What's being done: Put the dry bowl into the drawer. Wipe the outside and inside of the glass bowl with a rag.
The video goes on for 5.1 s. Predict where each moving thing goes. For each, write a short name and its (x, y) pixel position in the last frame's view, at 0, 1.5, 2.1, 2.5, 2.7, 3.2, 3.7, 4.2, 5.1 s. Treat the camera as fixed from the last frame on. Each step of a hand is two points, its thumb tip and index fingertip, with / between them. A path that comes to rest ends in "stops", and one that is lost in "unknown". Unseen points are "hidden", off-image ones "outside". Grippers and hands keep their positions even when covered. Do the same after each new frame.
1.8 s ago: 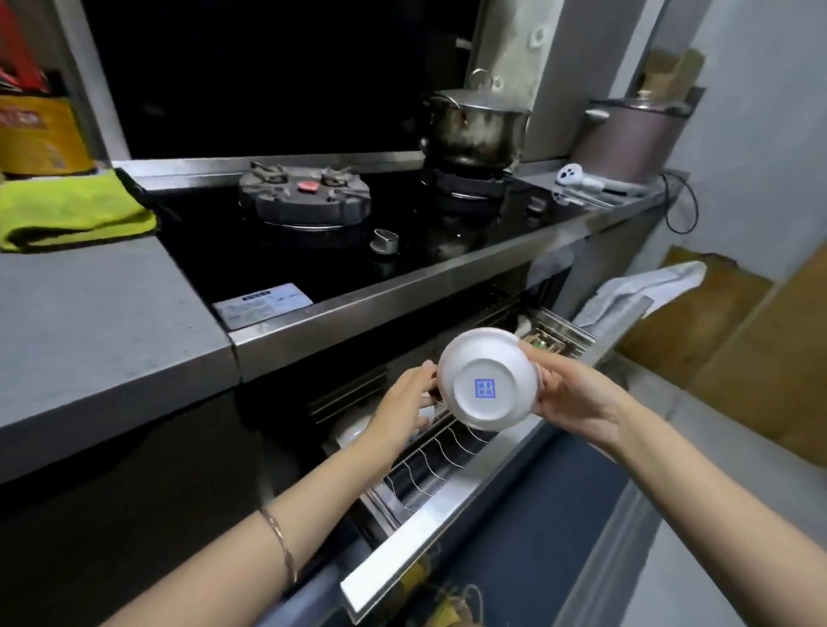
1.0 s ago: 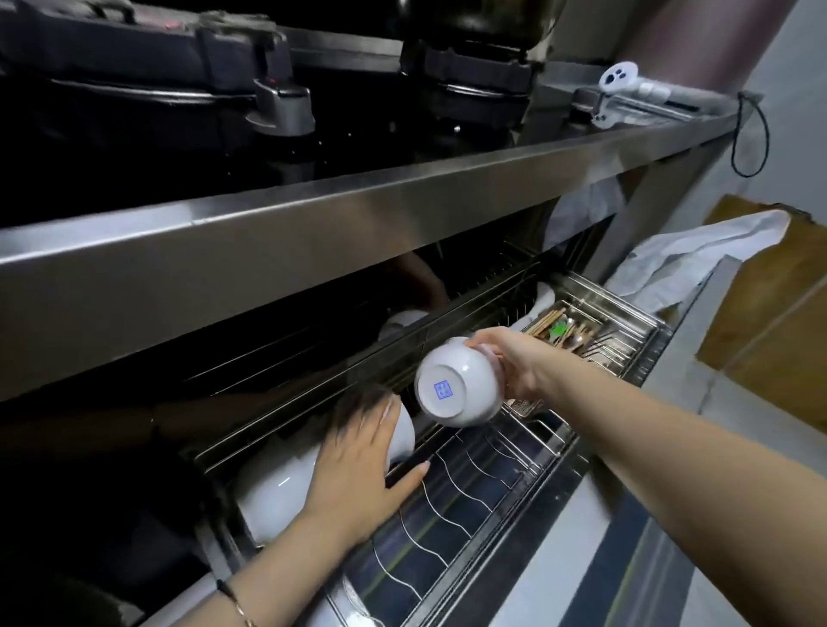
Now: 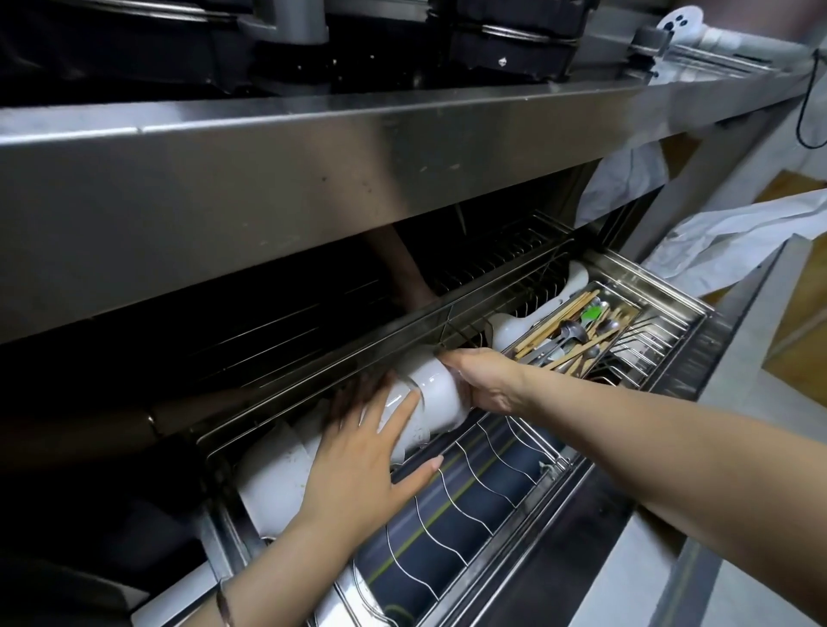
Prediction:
white ceramic bowl with blue stamp: (437, 390) (424, 547) hidden hidden hidden hidden hidden hidden hidden
left hand: (433, 451)/(408, 400) (519, 383)/(525, 281) unknown
right hand: (426, 355)/(426, 367) (546, 296)/(559, 161) unknown

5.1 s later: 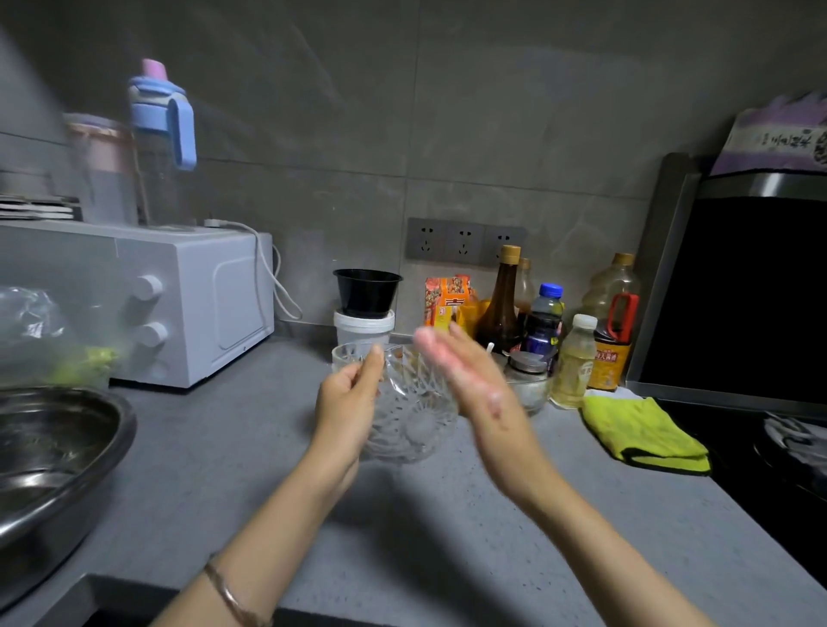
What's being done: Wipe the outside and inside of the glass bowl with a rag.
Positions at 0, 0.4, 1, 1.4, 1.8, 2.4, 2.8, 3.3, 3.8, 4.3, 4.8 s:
pink and white striped rag: (452, 366) (384, 370) (397, 371) (393, 388) (441, 414) (399, 404) (411, 409) (434, 411) (439, 408) (463, 433) (456, 404)
patterned clear glass bowl: (407, 402) (390, 428) (384, 423) (391, 436) (407, 432) (385, 426) (399, 434) (418, 439) (404, 428) (414, 418) (416, 430)
left hand: (384, 336)/(394, 375) (354, 361)/(383, 394) (341, 358)/(358, 398) (359, 369)/(377, 403) (353, 370)/(373, 404) (342, 361)/(351, 388) (373, 355)/(378, 403) (391, 359)/(392, 423) (367, 356)/(384, 389) (357, 365)/(386, 391) (381, 344)/(376, 413)
right hand: (447, 359)/(427, 321) (394, 370)/(376, 355) (415, 373)/(391, 335) (408, 379)/(378, 361) (441, 357)/(427, 406) (412, 411)/(407, 359) (421, 370)/(397, 356) (423, 357)/(431, 420) (424, 399)/(424, 347) (469, 365)/(432, 384) (454, 343)/(447, 410)

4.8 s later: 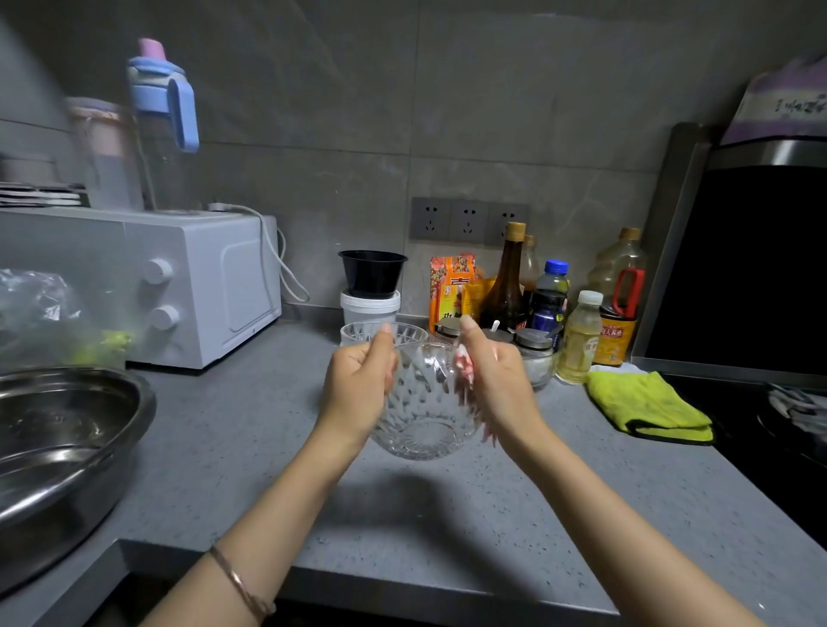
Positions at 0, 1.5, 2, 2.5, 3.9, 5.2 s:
pink and white striped rag: (465, 371) (460, 390) (451, 371) (474, 385) (485, 380) (478, 404)
patterned clear glass bowl: (425, 401) (421, 409) (423, 404) (432, 414) (435, 403) (434, 375)
left hand: (391, 317)/(387, 383) (381, 340)/(400, 374) (382, 344)/(398, 364) (386, 328)/(410, 377) (378, 341)/(409, 370) (369, 352)/(398, 352)
right hand: (462, 315)/(456, 380) (473, 353)/(435, 337) (457, 331)/(422, 339) (463, 334)/(457, 396) (477, 336)/(449, 372) (497, 342)/(453, 339)

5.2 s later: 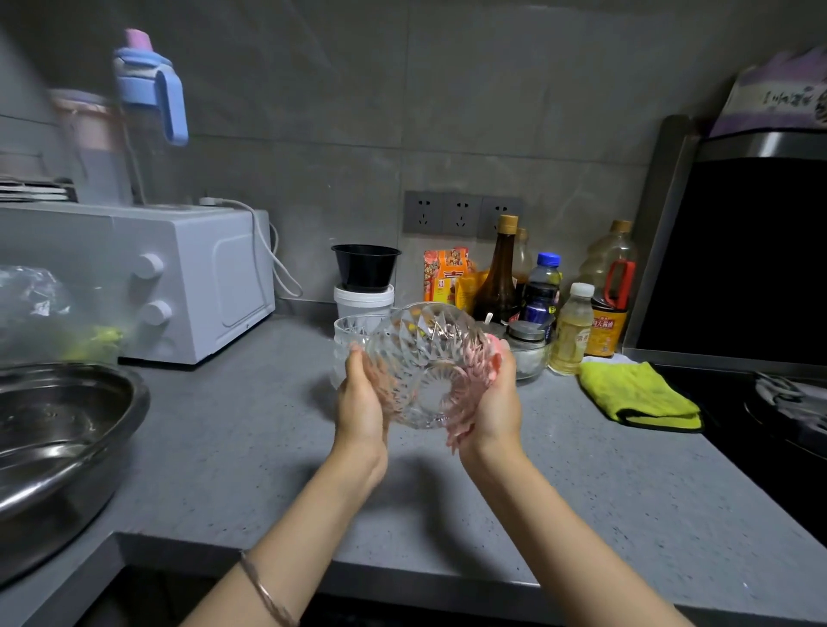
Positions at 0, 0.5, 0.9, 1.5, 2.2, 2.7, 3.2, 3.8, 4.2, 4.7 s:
pink and white striped rag: (470, 394) (445, 407) (417, 433) (398, 433) (406, 436) (410, 427) (425, 418) (407, 422) (404, 425) (419, 415)
patterned clear glass bowl: (426, 366) (402, 409) (407, 406) (419, 390) (424, 412) (424, 397) (411, 415) (393, 428) (410, 403) (403, 423)
left hand: (362, 344)/(391, 344) (373, 353)/(429, 394) (380, 391)/(411, 388) (384, 383)/(404, 381) (387, 400)/(404, 368) (404, 404)/(401, 353) (384, 399)/(395, 357) (365, 399)/(378, 353) (386, 419)/(389, 367) (379, 403)/(398, 371)
right hand: (489, 333)/(445, 331) (444, 370)/(439, 406) (417, 425)/(391, 373) (403, 488)/(369, 419) (426, 489)/(376, 445) (410, 476)/(400, 454) (451, 459)/(432, 453) (426, 471)/(413, 459) (405, 469)/(390, 457) (457, 458)/(432, 447)

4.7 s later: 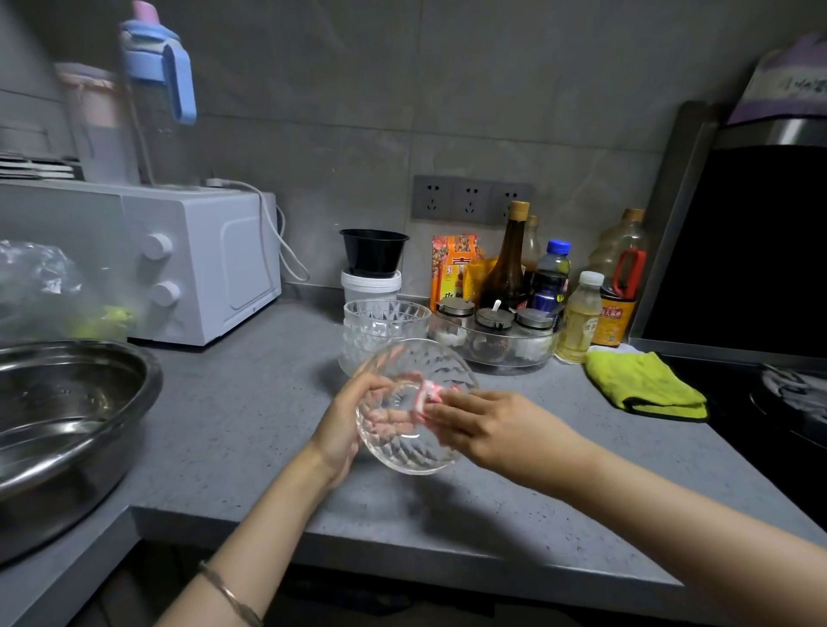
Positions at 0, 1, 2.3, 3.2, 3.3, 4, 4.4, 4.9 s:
pink and white striped rag: (430, 398) (427, 403) (406, 434) (521, 316) (448, 337) (442, 391) (439, 405) (487, 445)
patterned clear glass bowl: (415, 406) (413, 418) (418, 413) (422, 384) (423, 388) (410, 405) (401, 403) (408, 425)
left hand: (392, 385)/(409, 355) (390, 394)/(409, 361) (382, 388)/(410, 363) (387, 327)/(417, 345) (389, 327)/(423, 350) (367, 344)/(409, 362) (356, 351)/(400, 370) (373, 365)/(394, 391)
right hand: (468, 442)/(442, 430) (480, 457)/(437, 442) (403, 470)/(395, 446) (486, 315)/(492, 306) (427, 364)/(437, 329) (424, 416)/(418, 360) (416, 435)/(401, 390) (484, 455)/(474, 431)

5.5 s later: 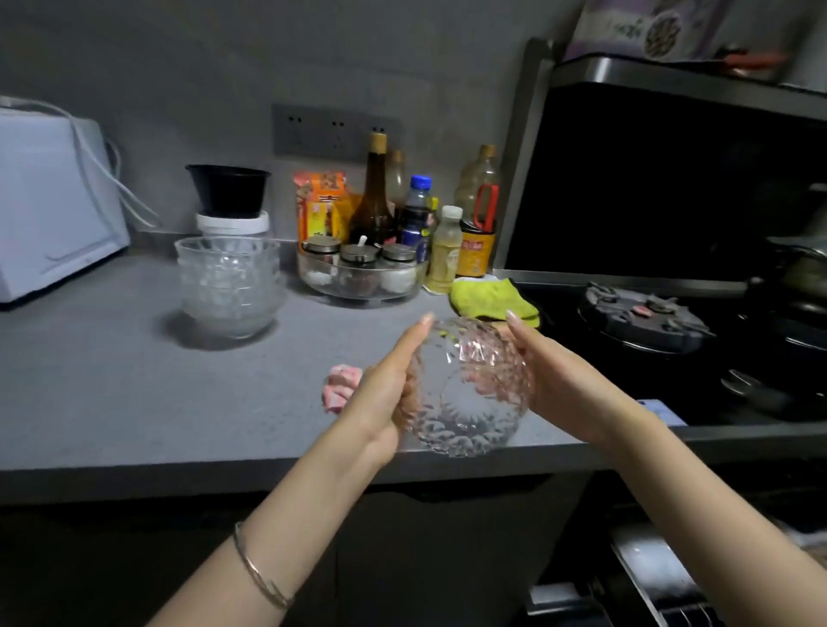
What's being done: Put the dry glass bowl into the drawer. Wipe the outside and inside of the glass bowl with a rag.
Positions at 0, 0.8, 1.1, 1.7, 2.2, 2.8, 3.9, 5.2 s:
pink and white striped rag: (342, 387) hidden hidden hidden hidden hidden (375, 393) (286, 255)
patterned clear glass bowl: (467, 387) outside (763, 602) (713, 623) (711, 626) outside hidden hidden
left hand: (440, 319)/(444, 352) (739, 616)/(678, 535) outside/(664, 548) outside/(663, 555) outside/(662, 560) (715, 612)/(706, 587) (367, 399)/(342, 396) (257, 263)/(245, 265)
right hand: (500, 323)/(459, 337) outside/(800, 563) (743, 581)/(737, 592) (685, 601)/(684, 613) (674, 606)/(679, 621) (751, 556)/(743, 546) (373, 373)/(373, 354) (324, 239)/(297, 253)

